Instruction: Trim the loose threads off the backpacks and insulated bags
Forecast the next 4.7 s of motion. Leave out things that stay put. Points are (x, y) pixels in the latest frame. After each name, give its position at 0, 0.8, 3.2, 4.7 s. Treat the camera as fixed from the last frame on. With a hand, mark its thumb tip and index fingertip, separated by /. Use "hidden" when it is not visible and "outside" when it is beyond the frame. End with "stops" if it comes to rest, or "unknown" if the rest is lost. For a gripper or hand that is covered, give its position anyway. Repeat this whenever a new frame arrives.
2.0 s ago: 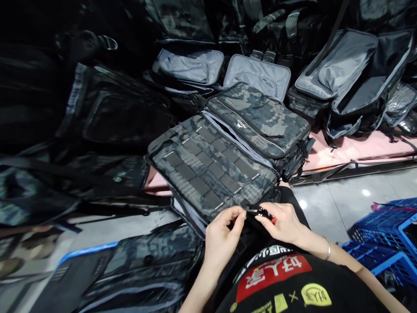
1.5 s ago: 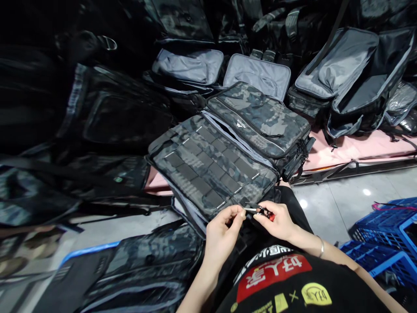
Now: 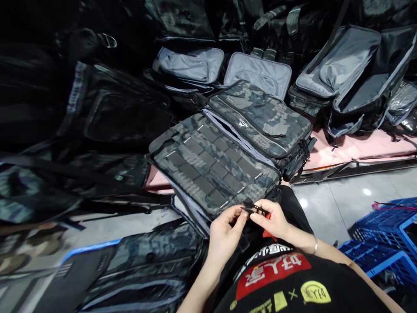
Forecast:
camouflage backpack with foil-lined compartment: (229, 151) (227, 153) (227, 144) (199, 147)
black thread snips with red tag: (259, 210) (269, 201) (292, 190) (282, 196)
left hand: (247, 212)/(248, 214) (231, 214)/(235, 214) unknown
right hand: (252, 213)/(254, 216) (263, 205)/(264, 205) (285, 189)/(287, 183) (271, 194)/(272, 194)

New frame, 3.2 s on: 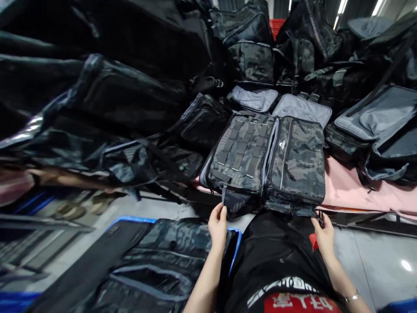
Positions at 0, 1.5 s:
camouflage backpack with foil-lined compartment: (267, 161) (252, 159)
right hand: (313, 216)/(315, 212) (302, 216)/(302, 217)

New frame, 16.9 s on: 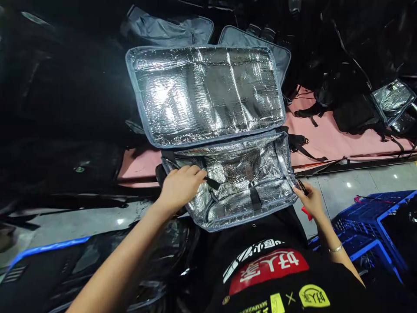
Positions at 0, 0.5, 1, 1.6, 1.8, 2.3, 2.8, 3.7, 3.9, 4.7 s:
black thread snips with red tag: (302, 188) (307, 187) (268, 191) (266, 190) (264, 190) (260, 191) (268, 207) (261, 185) (256, 186) (263, 182)
left hand: (204, 179)/(201, 181) (226, 192)/(221, 187) (254, 197)/(247, 190) (254, 197)/(248, 190) (254, 197)/(248, 190) (255, 199)/(254, 194) (251, 189)/(251, 196) (253, 192)/(249, 197) (254, 193)/(249, 197) (251, 193)/(253, 190)
right hand: (295, 188)/(295, 185) (296, 183)/(297, 177) (267, 193)/(265, 191) (266, 191)/(262, 190) (265, 191)/(261, 190) (255, 194)/(255, 192) (262, 211)/(262, 210) (257, 187)/(256, 185) (253, 186)/(250, 186) (255, 184)/(257, 189)

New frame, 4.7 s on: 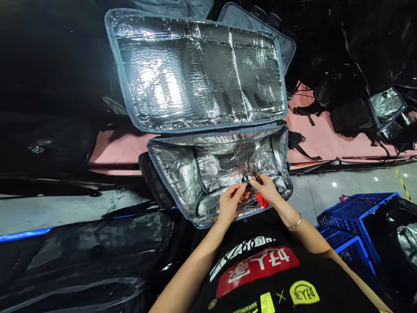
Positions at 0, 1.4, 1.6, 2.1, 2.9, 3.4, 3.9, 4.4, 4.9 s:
camouflage backpack with foil-lined compartment: (212, 129) (211, 129) (210, 129) (207, 132) (210, 136) (226, 145) (226, 150) (229, 168) (226, 163)
black thread snips with red tag: (257, 178) (260, 190) (264, 191) (252, 185) (301, 194) (302, 201) (303, 199) (281, 172) (276, 183)
left hand: (245, 189)/(246, 186) (247, 190)/(246, 187) (246, 189)/(245, 186) (246, 194)/(243, 189) (188, 213)/(182, 220) (173, 187)/(176, 190) (238, 149)/(236, 156) (246, 173)/(246, 179) (248, 172)/(246, 176)
right hand: (249, 180)/(251, 185) (262, 190)/(260, 190) (257, 198)/(255, 192) (250, 188)/(250, 185) (297, 193)/(299, 192) (297, 199)/(300, 198) (298, 196)/(300, 196) (271, 165)/(275, 178) (269, 183)/(271, 178)

